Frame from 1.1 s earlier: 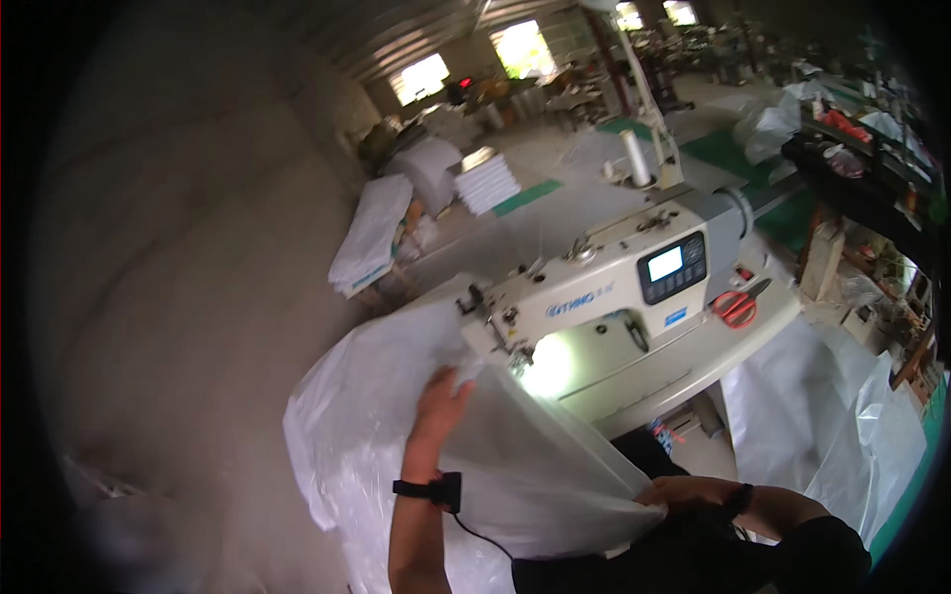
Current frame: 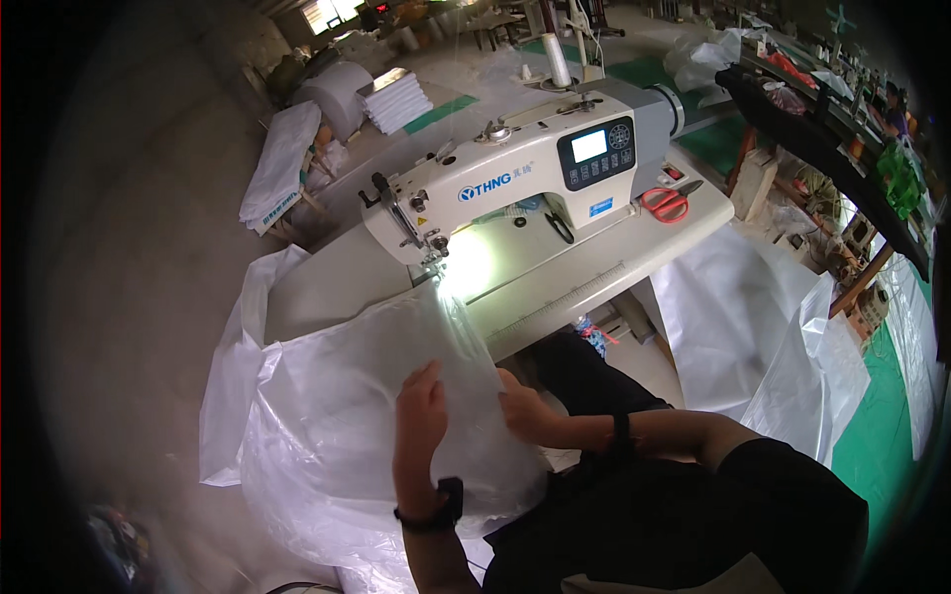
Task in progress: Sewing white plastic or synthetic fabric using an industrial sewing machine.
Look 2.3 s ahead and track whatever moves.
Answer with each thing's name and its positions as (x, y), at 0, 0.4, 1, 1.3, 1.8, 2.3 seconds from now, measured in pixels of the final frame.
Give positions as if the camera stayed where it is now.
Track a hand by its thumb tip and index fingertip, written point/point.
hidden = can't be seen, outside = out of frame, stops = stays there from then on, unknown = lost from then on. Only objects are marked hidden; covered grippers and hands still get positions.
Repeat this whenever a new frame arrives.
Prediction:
white translucent plastic bag: (371, 423) (363, 426) (361, 411) (350, 407) (368, 410) (370, 410)
left hand: (434, 383)/(436, 362) (465, 364)/(467, 350) (499, 452)/(478, 450) (484, 456)/(477, 458) (521, 449)/(507, 452) (349, 469)/(345, 468)
right hand: (497, 405)/(491, 383) (514, 414)/(495, 373) (464, 350)/(463, 322) (452, 320)/(453, 309) (492, 379)/(492, 365) (493, 413)/(489, 418)

